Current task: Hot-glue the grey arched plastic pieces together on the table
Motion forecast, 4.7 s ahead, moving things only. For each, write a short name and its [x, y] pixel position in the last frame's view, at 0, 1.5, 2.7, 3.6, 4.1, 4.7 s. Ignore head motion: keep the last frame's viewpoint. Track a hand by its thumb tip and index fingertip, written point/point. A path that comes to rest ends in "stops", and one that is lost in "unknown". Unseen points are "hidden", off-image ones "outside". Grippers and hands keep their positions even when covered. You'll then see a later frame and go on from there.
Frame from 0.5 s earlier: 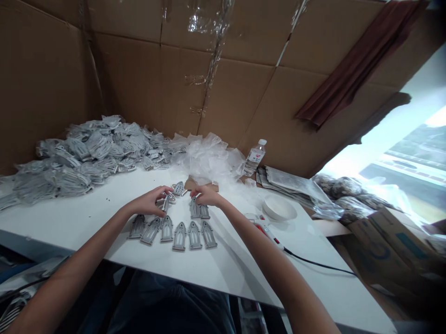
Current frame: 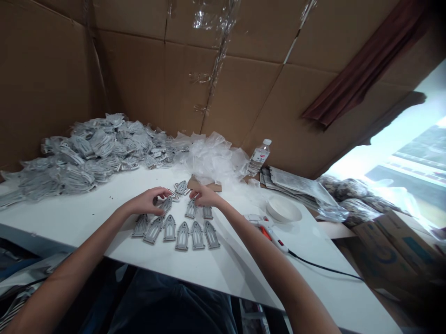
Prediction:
grey arched plastic piece: hidden hidden [183, 189] [142, 204] [148, 199] [161, 197]
grey arched plastic piece: hidden [151, 198] [167, 211] [167, 211] [157, 203] [170, 199]
grey arched plastic piece: [165, 205] [161, 207] [161, 207] [161, 207] [167, 205] [179, 203]
grey arched plastic piece: [191, 209] [191, 208] [191, 208] [191, 208] [193, 207] [203, 207]
grey arched plastic piece: hidden [179, 188] hidden hidden [205, 207] [209, 210]
grey arched plastic piece: [208, 212] [208, 212] [208, 212] [208, 212] [208, 212] [225, 207]
grey arched plastic piece: [140, 226] [140, 226] [140, 226] [140, 226] [149, 226] [152, 224]
grey arched plastic piece: [153, 230] [153, 230] [153, 230] [153, 230] [159, 227] [168, 223]
left hand: [164, 211]/[171, 196] [156, 197]/[159, 194] [186, 189]/[184, 183] [146, 225]/[154, 199] [160, 238]/[169, 212] [174, 228]/[180, 207]
right hand: [188, 201]/[189, 198] [179, 189]/[182, 183] unknown

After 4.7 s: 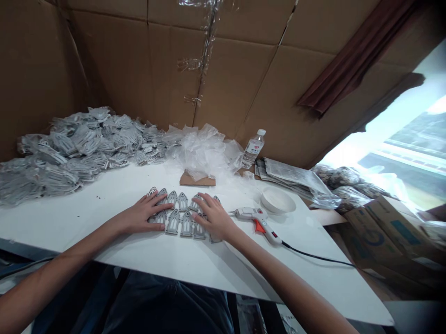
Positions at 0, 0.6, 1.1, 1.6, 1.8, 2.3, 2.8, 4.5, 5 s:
left hand: [165, 226]/[172, 203] [171, 179]/[172, 165] [168, 184]/[170, 175] [168, 184]/[170, 175] [168, 184]/[170, 176] [168, 185]/[170, 177] stops
right hand: [195, 213]/[194, 199] [271, 195]/[275, 194] stops

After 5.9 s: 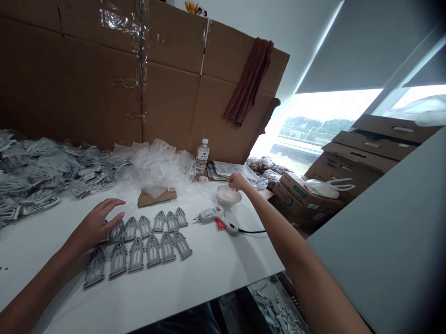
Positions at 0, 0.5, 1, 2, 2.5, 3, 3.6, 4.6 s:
stack of small translucent sheets: [231, 189] [149, 211] [141, 221] [136, 222] [133, 222] [143, 229] [137, 227] [143, 224]
left hand: [125, 213]/[126, 205] [133, 210]/[138, 203] [144, 224]/[144, 214] unknown
right hand: [221, 183]/[223, 181] [149, 206]/[151, 204] [147, 215]/[147, 211] [175, 209]/[178, 205] [171, 207]/[174, 205] [148, 218]/[148, 224] [177, 222]/[173, 228] [148, 214]/[151, 217]

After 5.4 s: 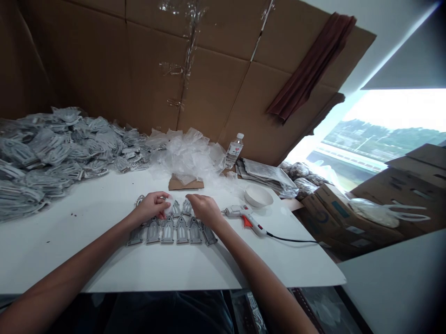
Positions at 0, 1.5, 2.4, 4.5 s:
stack of small translucent sheets: [168, 202] [168, 197] [159, 192] [138, 181]
left hand: [175, 205]/[172, 200] [172, 198]/[169, 194] [164, 187]/[160, 185] [141, 169]/[141, 170]
right hand: [186, 203]/[187, 199] [174, 203]/[173, 199] [166, 195]/[164, 193] [133, 193]/[139, 190]

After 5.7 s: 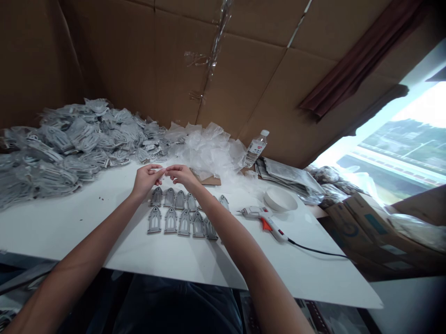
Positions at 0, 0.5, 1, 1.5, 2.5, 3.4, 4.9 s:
stack of small translucent sheets: [164, 176] [152, 172] [152, 171] [153, 171] [170, 178] [161, 174] [178, 190]
left hand: [163, 167]/[163, 167] [154, 162]/[152, 161] [154, 161]/[152, 161] [155, 161]/[153, 161] [169, 169]/[170, 169] [164, 165]/[164, 165] [182, 192]/[182, 184]
right hand: [164, 169]/[165, 171] [157, 185]/[158, 188] [154, 186]/[157, 187] [152, 187]/[155, 187] [174, 171]/[174, 175] [159, 214]/[149, 219] [183, 192]/[183, 195]

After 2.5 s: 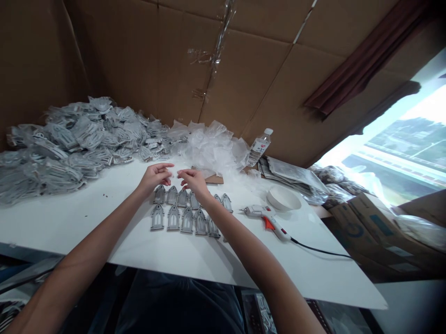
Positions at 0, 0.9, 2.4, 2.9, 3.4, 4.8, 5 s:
stack of small translucent sheets: [173, 176] [164, 172] [181, 188] [184, 189] [181, 188] [186, 195] [188, 196]
left hand: [172, 167]/[173, 167] [167, 163]/[166, 163] [185, 190]/[185, 182] [186, 193]/[186, 187] [186, 193]/[186, 185] [189, 207]/[191, 194] [190, 211]/[194, 197]
right hand: [177, 169]/[177, 173] [162, 211]/[153, 216] [186, 190]/[186, 193] [192, 196]/[194, 197] [194, 219]/[186, 222] [206, 229]/[200, 233] [201, 220]/[197, 220]

